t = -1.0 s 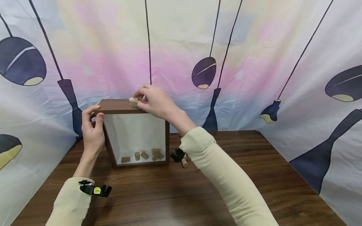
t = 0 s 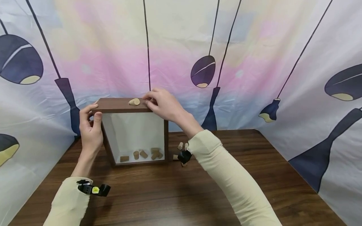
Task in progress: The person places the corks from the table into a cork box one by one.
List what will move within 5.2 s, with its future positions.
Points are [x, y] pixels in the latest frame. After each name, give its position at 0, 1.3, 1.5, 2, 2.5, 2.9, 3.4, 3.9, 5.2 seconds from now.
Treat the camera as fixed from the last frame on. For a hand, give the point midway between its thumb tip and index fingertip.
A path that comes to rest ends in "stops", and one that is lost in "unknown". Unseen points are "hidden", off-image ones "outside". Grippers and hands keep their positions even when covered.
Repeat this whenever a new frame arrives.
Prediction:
small tan cork: [187, 146] [187, 146] [187, 146] [187, 146] [187, 146] [187, 146] [187, 146] [186, 147] [186, 132]
right hand: [139, 100] [133, 100] [142, 100] [164, 100] [176, 117] [177, 131] [181, 142] [182, 146] [182, 130]

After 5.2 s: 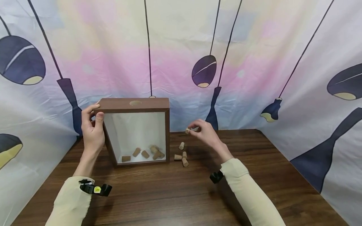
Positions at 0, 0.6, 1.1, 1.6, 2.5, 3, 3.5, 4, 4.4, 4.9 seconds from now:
small tan cork: [188, 131] [183, 115] [172, 105] [152, 99] [134, 103] [136, 102] hidden hidden hidden hidden
right hand: [184, 130] [178, 115] [168, 105] [148, 100] [130, 102] [130, 101] [132, 101] [150, 99] [166, 98] [172, 114]

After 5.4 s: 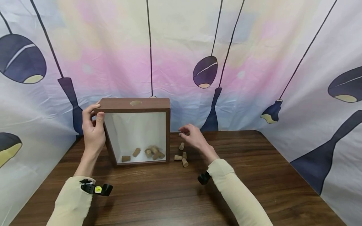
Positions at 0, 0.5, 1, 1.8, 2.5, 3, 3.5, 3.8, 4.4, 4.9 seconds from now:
small tan cork: [182, 146] [182, 146] [181, 147] [182, 143] [183, 132] [183, 121] [178, 109] [170, 102] [142, 99] [135, 102]
right hand: [174, 133] [177, 142] [177, 145] [177, 141] [179, 130] [179, 119] [174, 108] [166, 102] [140, 99] [132, 100]

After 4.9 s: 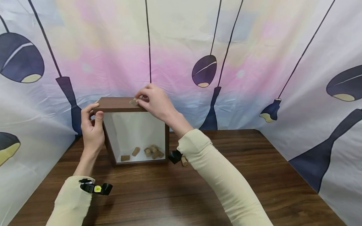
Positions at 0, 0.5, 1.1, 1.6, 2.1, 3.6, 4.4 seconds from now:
right hand: [131, 99] [134, 97] [160, 96] [172, 109] [179, 127] [180, 154] [181, 152]

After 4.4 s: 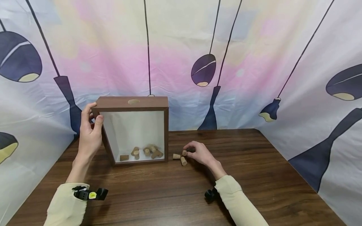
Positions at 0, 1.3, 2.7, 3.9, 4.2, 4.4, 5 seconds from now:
small tan cork: [184, 153] [182, 115] [139, 99] hidden hidden hidden hidden
right hand: [180, 152] [178, 113] [134, 98] [153, 100] [165, 106] [170, 115] [178, 139]

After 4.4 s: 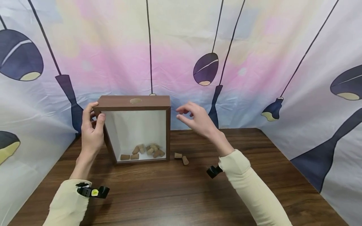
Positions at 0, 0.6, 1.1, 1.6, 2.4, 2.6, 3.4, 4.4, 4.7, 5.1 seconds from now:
small tan cork: [186, 161] [186, 161] [186, 161] [185, 160] [186, 158] [186, 154] [185, 134] [165, 101] [151, 97] [140, 99]
right hand: [172, 114] [180, 139] [181, 151] [180, 159] [181, 158] [181, 153] [181, 135] [160, 102] [145, 99] [134, 100]

